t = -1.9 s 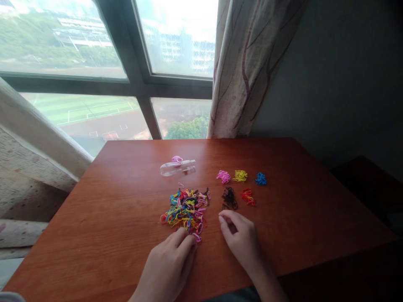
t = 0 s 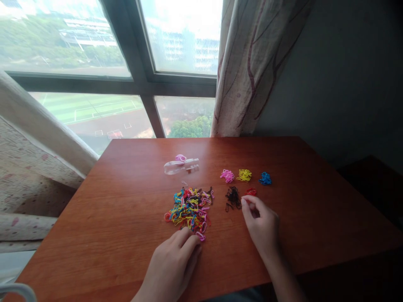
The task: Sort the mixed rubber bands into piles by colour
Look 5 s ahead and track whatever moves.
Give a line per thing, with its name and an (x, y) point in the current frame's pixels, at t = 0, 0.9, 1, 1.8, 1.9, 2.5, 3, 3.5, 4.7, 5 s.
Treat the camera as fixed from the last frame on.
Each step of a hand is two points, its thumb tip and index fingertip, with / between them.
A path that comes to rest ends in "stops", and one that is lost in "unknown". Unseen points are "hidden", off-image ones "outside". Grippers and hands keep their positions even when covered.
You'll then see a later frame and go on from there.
pink rubber band: (201, 237) (196, 238) (195, 238) (228, 173) (228, 174) hidden hidden hidden hidden hidden
pink rubber band: hidden hidden hidden hidden hidden (201, 230) (202, 228) (202, 225) (227, 171) hidden
left hand: (195, 247)/(201, 246) (181, 242)/(190, 241) (181, 241)/(189, 242) (224, 172)/(225, 174) (223, 173)/(224, 175) (200, 217)/(203, 218) (197, 233)/(202, 230) (192, 236)/(200, 237) (224, 171)/(226, 170) (212, 182)/(214, 181)
right hand: (245, 202)/(242, 202) (237, 213)/(233, 213) (237, 213)/(233, 213) (235, 212)/(231, 212) (235, 212)/(231, 212) (235, 213)/(231, 214) (235, 212)/(230, 213) (235, 212)/(230, 214) (228, 219)/(222, 218) (226, 219)/(220, 219)

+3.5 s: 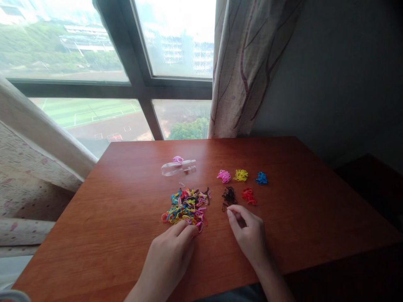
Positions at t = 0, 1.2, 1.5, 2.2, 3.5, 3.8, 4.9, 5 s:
pink rubber band: (198, 226) (223, 172) hidden hidden hidden hidden hidden hidden
left hand: (189, 237)/(197, 237) (220, 172)/(223, 170) (208, 183)/(210, 182) (185, 230)/(190, 228) (179, 227)/(182, 230) (180, 227)/(182, 229) (195, 231)/(197, 234) (194, 232)/(196, 235)
right hand: (231, 212)/(227, 214) (224, 218)/(219, 218) (223, 219)/(217, 220) (214, 217)/(210, 219) (269, 180)/(268, 182) (268, 177)/(266, 179) (224, 216)/(219, 219) (223, 216)/(219, 219)

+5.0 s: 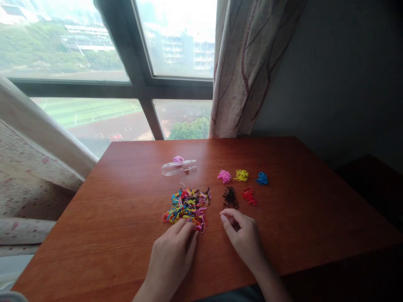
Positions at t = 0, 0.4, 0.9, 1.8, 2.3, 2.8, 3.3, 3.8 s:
red rubber band: (197, 227) (192, 234) (197, 233) (250, 193) hidden hidden hidden hidden
left hand: (194, 232)/(196, 235) (189, 239)/(191, 240) (194, 234)/(193, 240) (248, 194)/(251, 194) (191, 214)/(195, 216) (183, 231)/(189, 228) (187, 232)/(193, 231) (188, 232)/(192, 232)
right hand: (224, 216)/(220, 219) (224, 217)/(220, 219) (223, 219)/(218, 220) (221, 227)/(219, 234) (219, 226)/(213, 228) stops

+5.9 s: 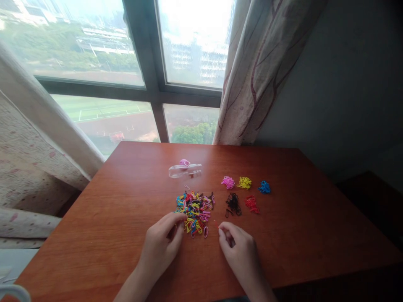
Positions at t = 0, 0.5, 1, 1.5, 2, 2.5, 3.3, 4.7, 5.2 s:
red rubber band: (220, 228) (254, 207) hidden hidden hidden hidden hidden hidden hidden
light pink rubber band: (206, 232) (206, 232) (206, 232) (208, 236) (211, 240) (225, 179) (223, 185) stops
dark brown rubber band: hidden hidden hidden hidden hidden hidden hidden (206, 229) (223, 217)
left hand: (181, 224)/(187, 222) (182, 224)/(188, 221) (183, 225)/(189, 222) (205, 238)/(203, 242) (203, 240)/(206, 245) (221, 181)/(219, 183) (211, 197)/(213, 199) (195, 230)/(202, 229) (194, 230)/(201, 229)
right hand: (223, 230)/(219, 235) (258, 208)/(256, 209) (238, 220)/(233, 221) (227, 225)/(221, 226) (227, 225)/(221, 225) (227, 225)/(220, 224) (226, 226)/(220, 226) (212, 231)/(207, 234) (229, 221)/(225, 222)

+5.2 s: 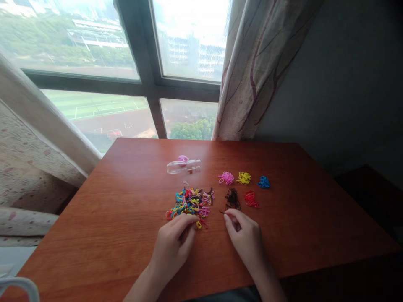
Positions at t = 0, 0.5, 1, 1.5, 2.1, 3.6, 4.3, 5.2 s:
dark brown rubber band: (222, 212) (233, 203) hidden hidden hidden hidden hidden hidden
red rubber band: (204, 222) (204, 222) (204, 222) (208, 223) (212, 225) (250, 199) hidden hidden
left hand: (194, 226)/(200, 224) (193, 225)/(199, 223) (191, 222)/(196, 221) (201, 227)/(207, 226) (205, 228)/(209, 231) (171, 232)/(176, 228) (170, 218)/(172, 217) (172, 209)/(175, 205)
right hand: (228, 216)/(224, 217) (236, 207)/(234, 207) (211, 228)/(207, 228) (220, 226)/(215, 228) (220, 226)/(215, 228) (252, 210)/(248, 209) (234, 222)/(226, 220) (231, 223)/(224, 222)

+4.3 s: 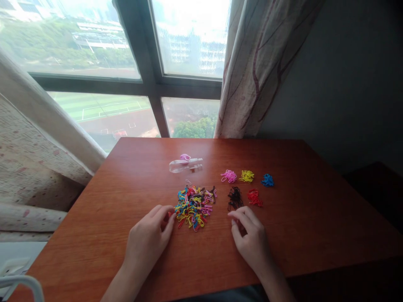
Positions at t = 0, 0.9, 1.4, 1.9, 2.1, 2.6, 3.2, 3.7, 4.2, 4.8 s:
blue rubber band: hidden hidden (179, 201) (176, 203) (176, 205) (205, 229) (268, 181) (268, 181) hidden hidden
left hand: (173, 216)/(175, 214) (175, 207)/(178, 203) (177, 203)/(177, 205) (176, 205)/(174, 208) (175, 208)/(174, 210) (202, 230)/(203, 236) (188, 221)/(190, 225) (183, 220)/(185, 223) (184, 220)/(187, 218) (195, 213)/(197, 215)
right hand: (236, 220)/(228, 219) (234, 221)/(227, 220) (234, 221)/(227, 220) (233, 221)/(227, 221) (234, 221)/(227, 219) (209, 229)/(206, 233) (271, 180)/(269, 182) (270, 182)/(268, 182) (238, 215)/(233, 218) (238, 215)/(233, 218)

